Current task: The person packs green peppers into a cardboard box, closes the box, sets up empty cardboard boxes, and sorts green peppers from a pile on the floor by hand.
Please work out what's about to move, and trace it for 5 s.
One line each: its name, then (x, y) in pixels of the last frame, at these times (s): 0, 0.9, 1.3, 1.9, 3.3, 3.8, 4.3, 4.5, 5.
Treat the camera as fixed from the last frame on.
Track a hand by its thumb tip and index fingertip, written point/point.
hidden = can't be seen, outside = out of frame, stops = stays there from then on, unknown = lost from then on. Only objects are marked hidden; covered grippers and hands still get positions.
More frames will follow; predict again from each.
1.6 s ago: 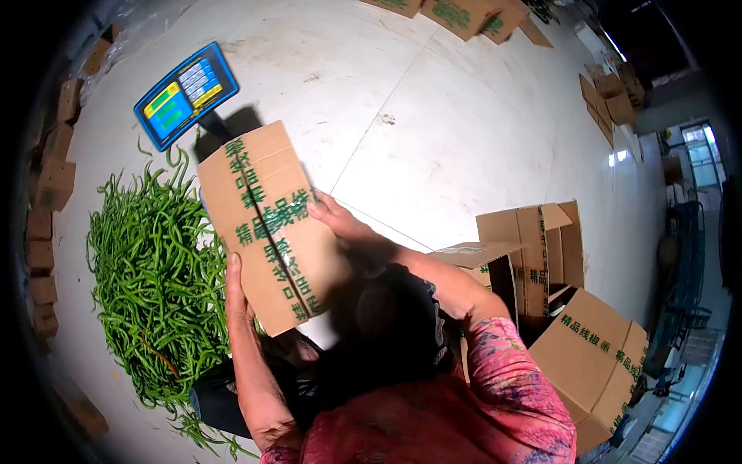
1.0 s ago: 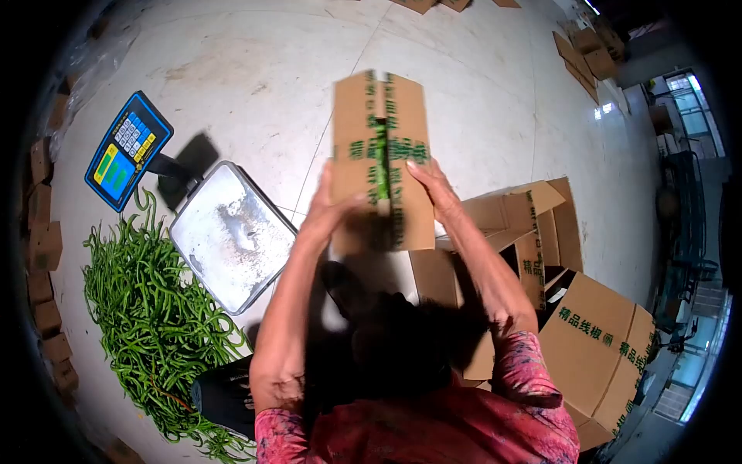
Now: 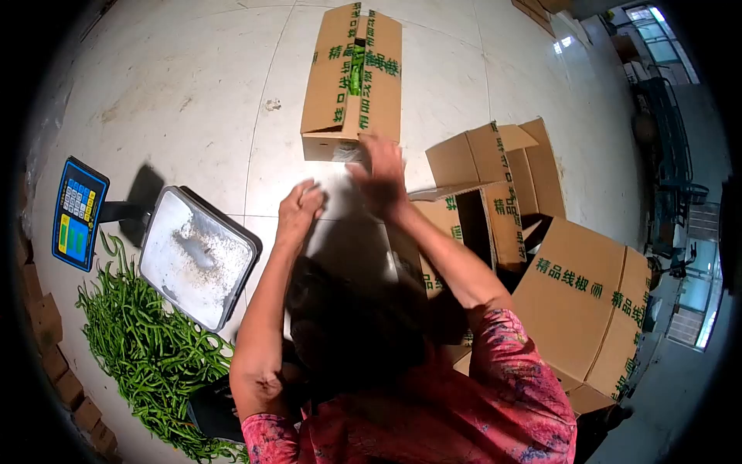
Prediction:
open cardboard box with green print: (580, 307) (580, 307) (580, 307) (584, 326) (186, 339) (208, 301) (224, 305) (193, 305) (206, 273)
left hand: (320, 195)/(314, 182) (259, 332)/(256, 313) outside/(525, 463) (565, 429)/(567, 427) (229, 450)/(218, 454) (277, 436)/(267, 435) (304, 441)/(295, 443) (289, 408)/(277, 400) (277, 435)/(261, 432)
right hand: (350, 167)/(365, 136) (432, 256)/(463, 231) (409, 271)/(441, 247) (403, 275)/(433, 248) (214, 437)/(203, 365) (149, 410)/(157, 312) (220, 394)/(185, 357) (194, 370)/(165, 339) (177, 272)/(173, 260)

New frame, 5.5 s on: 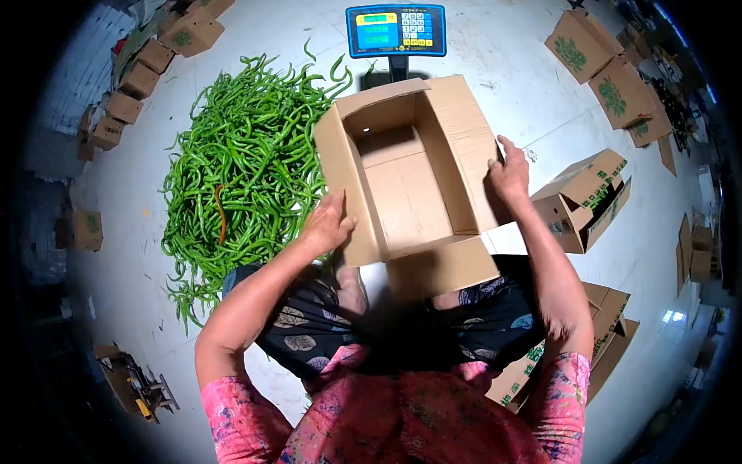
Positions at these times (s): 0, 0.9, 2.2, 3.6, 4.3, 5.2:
open cardboard box with green print: (408, 180) (412, 191) (437, 159) (468, 142) stops
left hand: (353, 220)/(339, 190) (368, 135)/(375, 98) (330, 94)/(328, 94) outside/(180, 463) (184, 320)/(186, 312) (269, 335)/(266, 333)
right hand: (493, 161)/(501, 137) (474, 182)/(470, 152) (432, 220)/(419, 178) (388, 305)/(373, 295) (388, 308)/(386, 303) (368, 307)/(369, 303)

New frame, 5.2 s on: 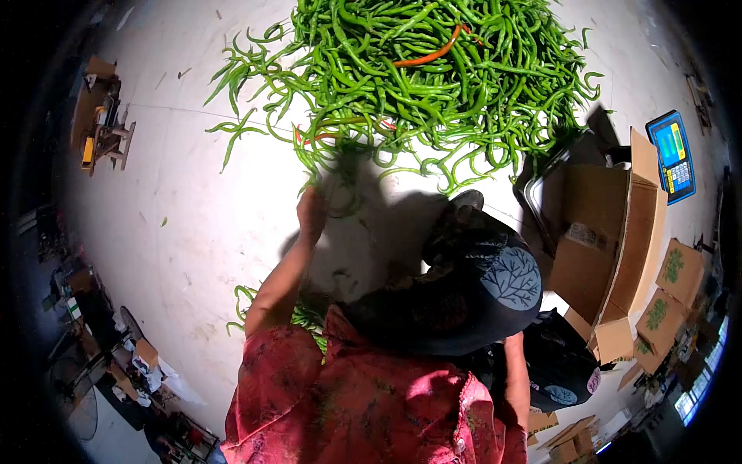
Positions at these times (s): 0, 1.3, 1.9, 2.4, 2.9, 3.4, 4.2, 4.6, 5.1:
bunch of long green peppers: hidden (393, 155) (504, 168) (529, 186) (532, 190) (560, 198) (547, 218) (526, 221) (524, 221)
left hand: (320, 191)/(317, 186) (398, 148)/(399, 147) (505, 162)/(513, 160) (519, 191)/(529, 163) (503, 199)/(515, 178) (511, 162)/(515, 146) (415, 172)/(415, 163) (353, 189)/(342, 182) (378, 201)/(382, 202)
right hand: (484, 289)/(484, 283) (492, 196)/(487, 189) (512, 172)/(503, 168) (549, 169)/(537, 166) (551, 184)/(545, 173) (565, 193)/(562, 182) (547, 205)/(545, 206) (524, 212)/(522, 210) (521, 211)/(520, 210)

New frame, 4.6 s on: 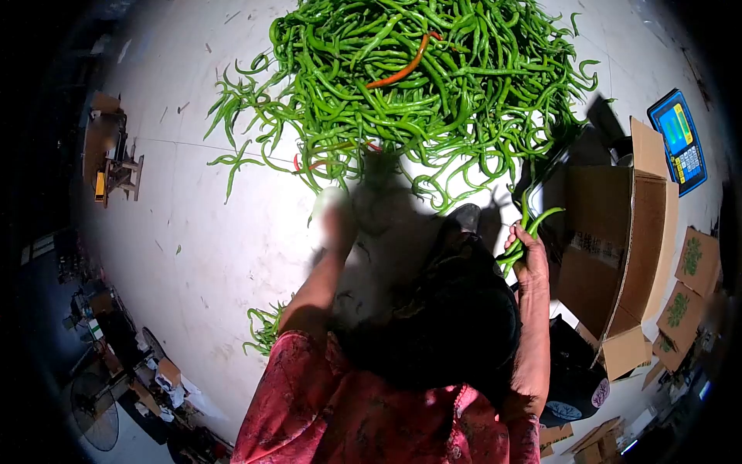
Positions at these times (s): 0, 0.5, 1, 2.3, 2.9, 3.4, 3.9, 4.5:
bunch of long green peppers: (522, 235) (520, 235) (522, 237) (512, 245) (522, 245) (607, 271) (637, 322) (635, 333)
handful of curved green peppers: hidden hidden hidden (416, 189) (421, 190) (565, 177) (633, 351) (642, 325)
left hand: (349, 212)/(338, 207) (367, 227)/(371, 227) (351, 180)/(347, 185) (409, 207)/(417, 193) (437, 199)/(435, 185) (575, 171)/(575, 151) (627, 360)/(634, 340) (642, 334)/(652, 298)
right hand: (518, 226)/(518, 223) (516, 225)/(515, 224) (514, 232)/(514, 228) (504, 240)/(505, 238) (516, 234)/(516, 233) (608, 266)/(606, 242) (640, 326)/(641, 290) (639, 336)/(641, 309)

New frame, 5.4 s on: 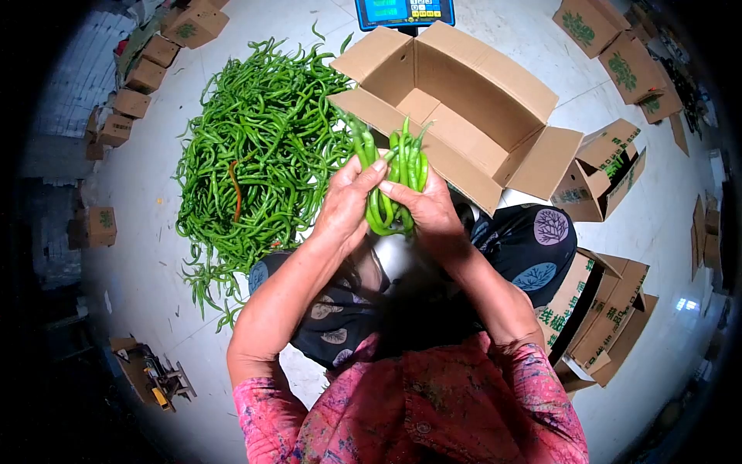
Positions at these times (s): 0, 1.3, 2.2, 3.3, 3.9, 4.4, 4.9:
bunch of long green peppers: (406, 174) (518, 120) (532, 107) (562, 125) (557, 115) (515, 80) (450, 69)
handful of curved green peppers: (371, 168) (415, 81) (510, 108) stops
few curled green peppers: hidden (484, 97) (494, 96) (409, 92) (415, 105) stops
left hand: (383, 162)/(390, 152) (400, 69)/(412, 55) (482, 74)/(466, 67) (427, 41)/(445, 40) (528, 109)/(520, 77) (517, 109)/(512, 84) (442, 61)/(447, 46)
right hand: (386, 186)/(386, 153) (509, 101)/(508, 90) (524, 102)/(525, 89) (570, 98)/(555, 89) (562, 93)/(546, 85) (512, 99)/(503, 84) (549, 102)/(540, 88)

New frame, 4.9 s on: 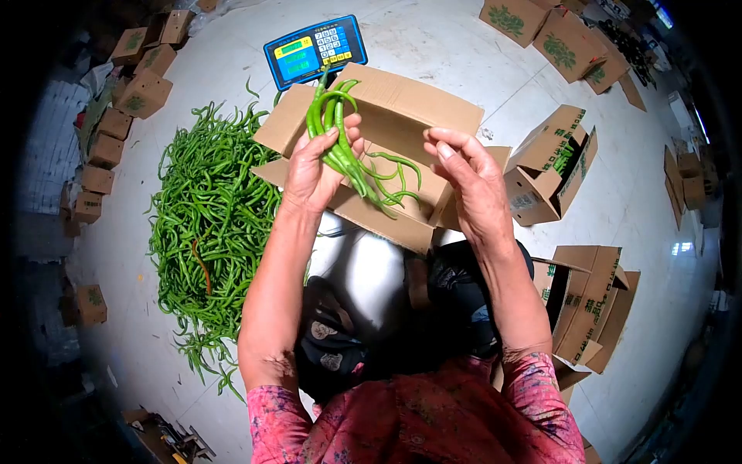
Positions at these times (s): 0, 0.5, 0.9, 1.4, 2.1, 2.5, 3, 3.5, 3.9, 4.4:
bunch of long green peppers: (339, 139) (393, 134) (398, 179) stops
few slender green peppers: hidden hidden hidden hidden (276, 358) (270, 357) (253, 346) (226, 329) (195, 304) (251, 161)
left hand: (332, 132)/(338, 109) (384, 142)/(380, 115) (301, 159)/(302, 138) (262, 357)/(268, 360) (282, 356)/(277, 359) (278, 351)/(276, 355) (266, 336)/(272, 336) (270, 349)/(275, 348) (215, 311)/(212, 299) (273, 190)/(275, 159)
right hand: (441, 148)/(434, 132) (465, 138)/(451, 127) (426, 158)/(414, 148) (330, 229)/(327, 222) (312, 293)/(304, 285) (328, 286)/(317, 279) (323, 301)/(309, 291) (284, 328)/(258, 318) (251, 326)/(244, 304) (290, 272)/(292, 221)

